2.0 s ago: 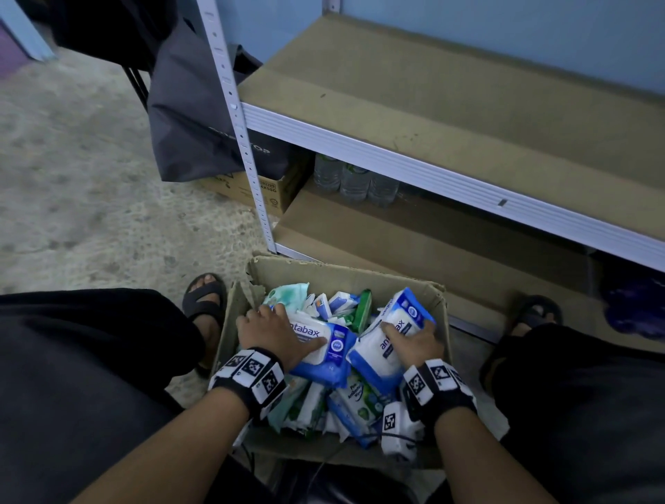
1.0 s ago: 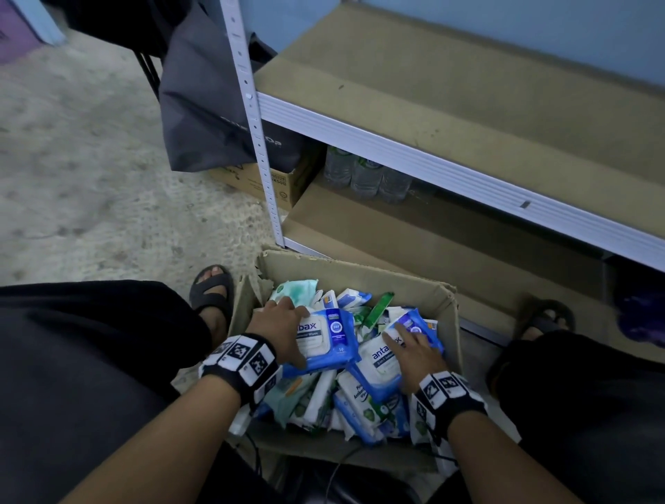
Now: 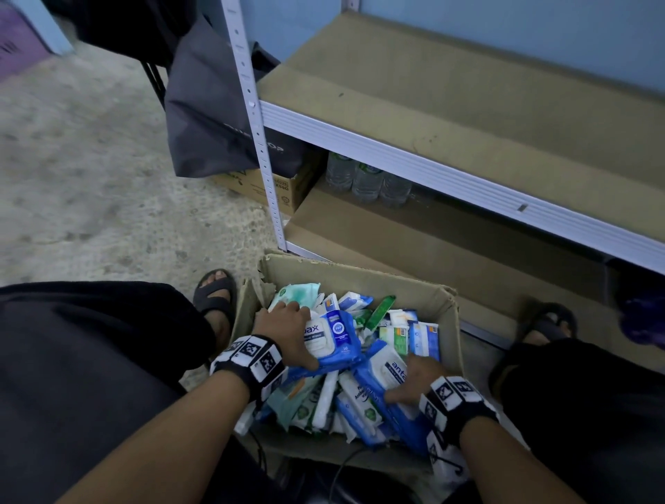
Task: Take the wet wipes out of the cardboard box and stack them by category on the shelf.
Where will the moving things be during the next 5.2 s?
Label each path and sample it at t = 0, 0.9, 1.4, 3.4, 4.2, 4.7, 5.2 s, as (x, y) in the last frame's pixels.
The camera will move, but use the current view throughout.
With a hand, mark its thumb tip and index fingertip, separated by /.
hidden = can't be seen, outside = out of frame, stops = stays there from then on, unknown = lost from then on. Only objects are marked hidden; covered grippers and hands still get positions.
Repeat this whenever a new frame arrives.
blue Antabax wipes pack: (322, 341) (333, 231) (331, 239) (329, 224) stops
blue Antabax wipes pack: (395, 387) (407, 243) (392, 247) (376, 241) (387, 248) stops
large teal wipes pack: (295, 296) (295, 296) (295, 296) (295, 296) (295, 296) (295, 296) (293, 314)
left hand: (319, 366)/(307, 321) (338, 236)/(326, 213) (325, 236)/(326, 206) (312, 225)/(306, 225) (315, 331)/(314, 320) (318, 369)/(291, 342) (294, 368)/(293, 340)
right hand: (381, 400)/(399, 377) (407, 261)/(414, 218) (392, 263)/(391, 231) (378, 250)/(377, 236) (402, 340)/(399, 329) (394, 380)/(401, 370) (342, 353)/(350, 347)

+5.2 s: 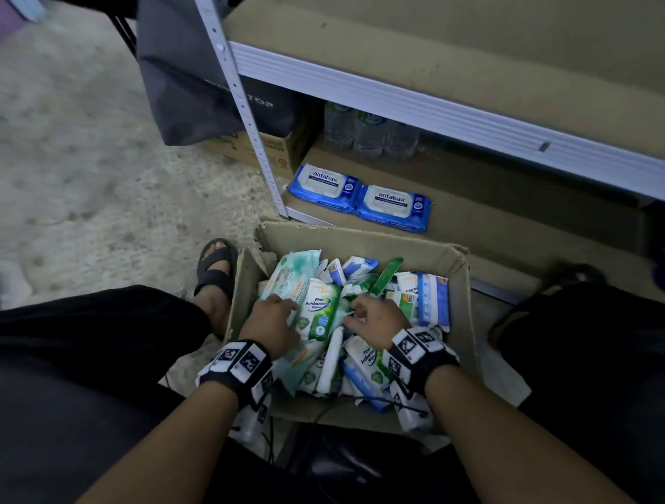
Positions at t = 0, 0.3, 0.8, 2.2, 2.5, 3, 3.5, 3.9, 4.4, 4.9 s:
large teal wipes pack: (290, 283) (289, 282) (289, 283) (348, 354) (354, 352) (395, 322) (393, 321) (363, 331) (333, 329) (311, 308)
large teal wipes pack: (297, 364) (297, 364) (297, 364) (297, 364) (297, 364) (297, 364) (297, 364) (297, 364) (401, 366) (407, 364)
green and white Dettol wipes pack: (318, 310) (319, 308) (321, 313) (437, 310) (437, 310) hidden hidden hidden hidden hidden
left hand: (297, 336)/(295, 308) (291, 316)/(275, 288) (279, 312)/(279, 295) (278, 315)/(285, 311) (279, 335)/(283, 323) (321, 334)/(303, 322) (322, 316)/(302, 301) (280, 299)/(280, 282) (333, 359)/(319, 308) (319, 335)/(289, 292)
right hand: (345, 320)/(354, 313) (308, 314)/(338, 305) (307, 326)/(325, 318) (365, 353)/(379, 317) (373, 352)/(386, 313) (419, 329)/(434, 300) (418, 326)/(434, 301) (394, 318)/(400, 307) (392, 324)/(391, 298) (400, 351)/(402, 304)

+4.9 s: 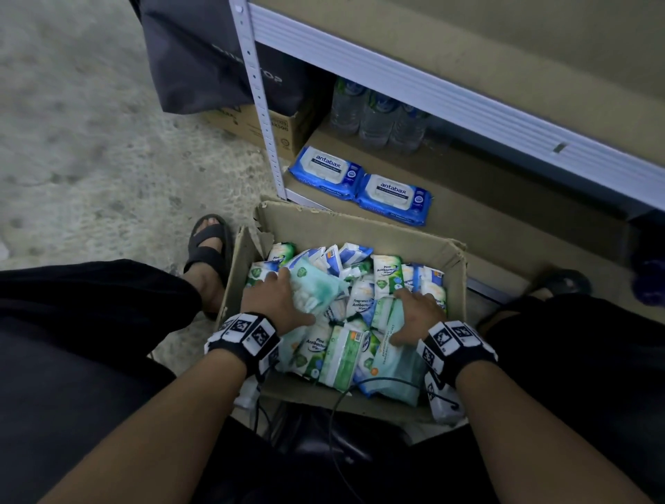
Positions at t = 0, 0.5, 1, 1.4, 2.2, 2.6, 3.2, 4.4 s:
large teal wipes pack: (309, 291) (279, 283) (268, 285) (259, 287) stops
large teal wipes pack: (396, 353) (392, 351) (333, 300) (334, 297) (305, 273) (310, 276) (317, 279) (325, 294)
green and white Dettol wipes pack: (388, 276) (388, 276) (388, 276) (388, 276) (388, 276) (376, 271) (382, 311) (385, 335)
left hand: (314, 318)/(286, 274) (293, 310)/(263, 273) (322, 264)/(309, 245) (310, 323)/(317, 272) (283, 285)/(275, 259) (277, 281)/(285, 248) (308, 301)/(290, 261) (322, 323)/(303, 283)
right hand: (392, 339)/(397, 295) (387, 329)/(391, 307) (364, 282)/(371, 283) (406, 319)/(416, 288) (381, 298)/(387, 284) (366, 295)/(376, 297) (374, 319)/(387, 281) (386, 281)/(379, 282)

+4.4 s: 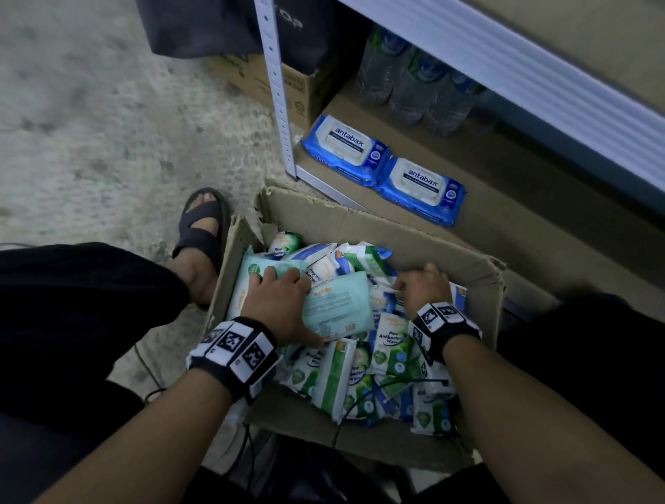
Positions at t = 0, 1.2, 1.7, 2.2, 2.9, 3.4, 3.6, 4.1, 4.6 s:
blue Antabax wipes pack: hidden (394, 297) (356, 335) (357, 338) (381, 343) (460, 241) (458, 194) (421, 177) (414, 178)
large teal wipes pack: (332, 307) hidden hidden hidden (332, 326) (341, 321) stops
left hand: (327, 344)/(308, 289) (400, 354)/(364, 268) (352, 355)/(328, 300) (324, 345)/(333, 334) (330, 313)/(343, 308) (355, 215)/(359, 193) (363, 206)/(359, 207) (359, 207)/(354, 219) (360, 205)/(357, 216)
right hand: (403, 290)/(394, 290) (427, 308)/(427, 315) (383, 333)/(382, 325) (359, 322)/(390, 311) (371, 332)/(398, 319) (444, 252)/(477, 194) (456, 221)/(468, 151) (438, 201)/(422, 141) (426, 197)/(417, 146)

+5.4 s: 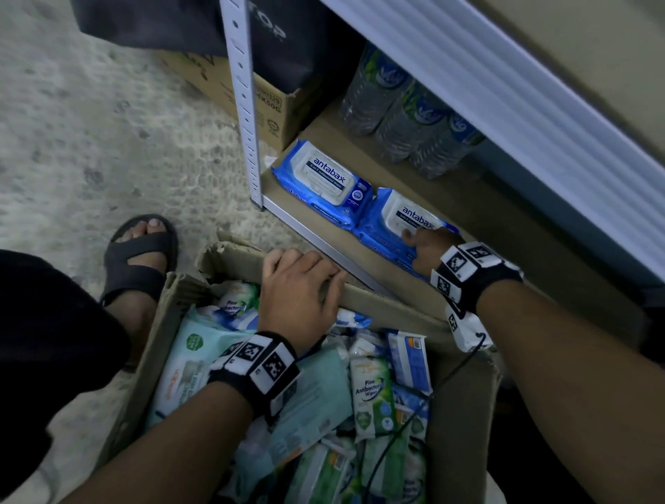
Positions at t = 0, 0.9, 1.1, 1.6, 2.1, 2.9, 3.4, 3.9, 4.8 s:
large teal wipes pack: (306, 403) (306, 403) (321, 397) (306, 399) (301, 410) (269, 354) (276, 347) stops
green striped small wipes pack: (383, 468) (383, 468) (383, 468) (383, 468) (383, 468) (382, 453) (363, 343) (350, 361) (349, 365)
left hand: (342, 271)/(335, 281) (330, 356)/(325, 316) (320, 399)/(314, 351) (314, 427)/(278, 375) (310, 432)/(289, 390) (253, 376)/(246, 335) (278, 394)/(245, 318) (278, 385)/(248, 314) (279, 389)/(251, 319)
right hand: (414, 254)/(408, 227) (446, 361)/(436, 354) (378, 411)/(393, 390) (359, 463)/(387, 389) (370, 427)/(383, 395) (372, 418)/(384, 417) (385, 347)/(387, 347) (363, 412)/(383, 379) (348, 406)/(374, 367)

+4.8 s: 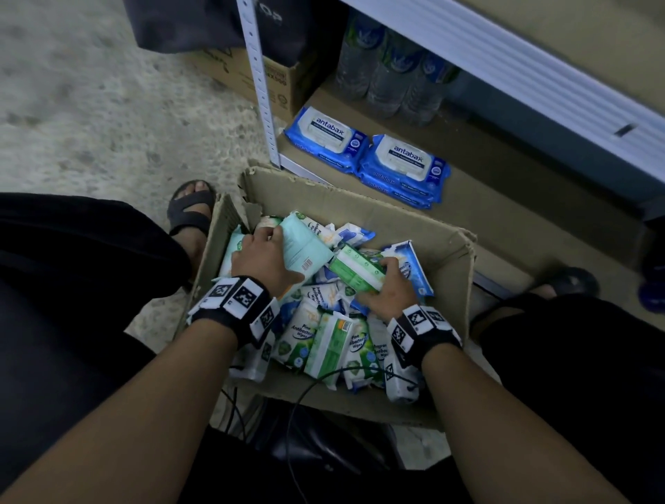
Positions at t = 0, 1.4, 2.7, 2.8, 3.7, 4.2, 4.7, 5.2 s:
large teal wipes pack: (299, 251) (296, 250) (301, 280) stops
green striped small wipes pack: (357, 270) hidden (381, 289) (381, 289) (381, 289) (381, 289) (381, 289) hidden
green and white Dettol wipes packs: hidden hidden (433, 289) (447, 282) (428, 267) stops
green and blue striped wipes packs: hidden hidden (348, 354) (348, 354) (311, 247) (299, 228) (304, 236) (277, 220)
blue and white small wipes pack: hidden hidden hidden hidden (343, 350) (343, 350) (335, 354) (359, 284)
left hand: (302, 274)/(277, 228) (304, 272)/(279, 227) (343, 357)/(347, 314) (343, 356)/(346, 316) (317, 249)/(299, 216) (293, 228)/(261, 196) (302, 269)/(296, 223) (279, 252)/(254, 214)
right hand: (358, 293)/(377, 268) (372, 318)/(369, 294) (415, 293)/(432, 264) (424, 283)/(445, 256) (402, 290)/(403, 280) (337, 333)/(357, 329) (324, 346)/(342, 332) (360, 269)/(368, 253)

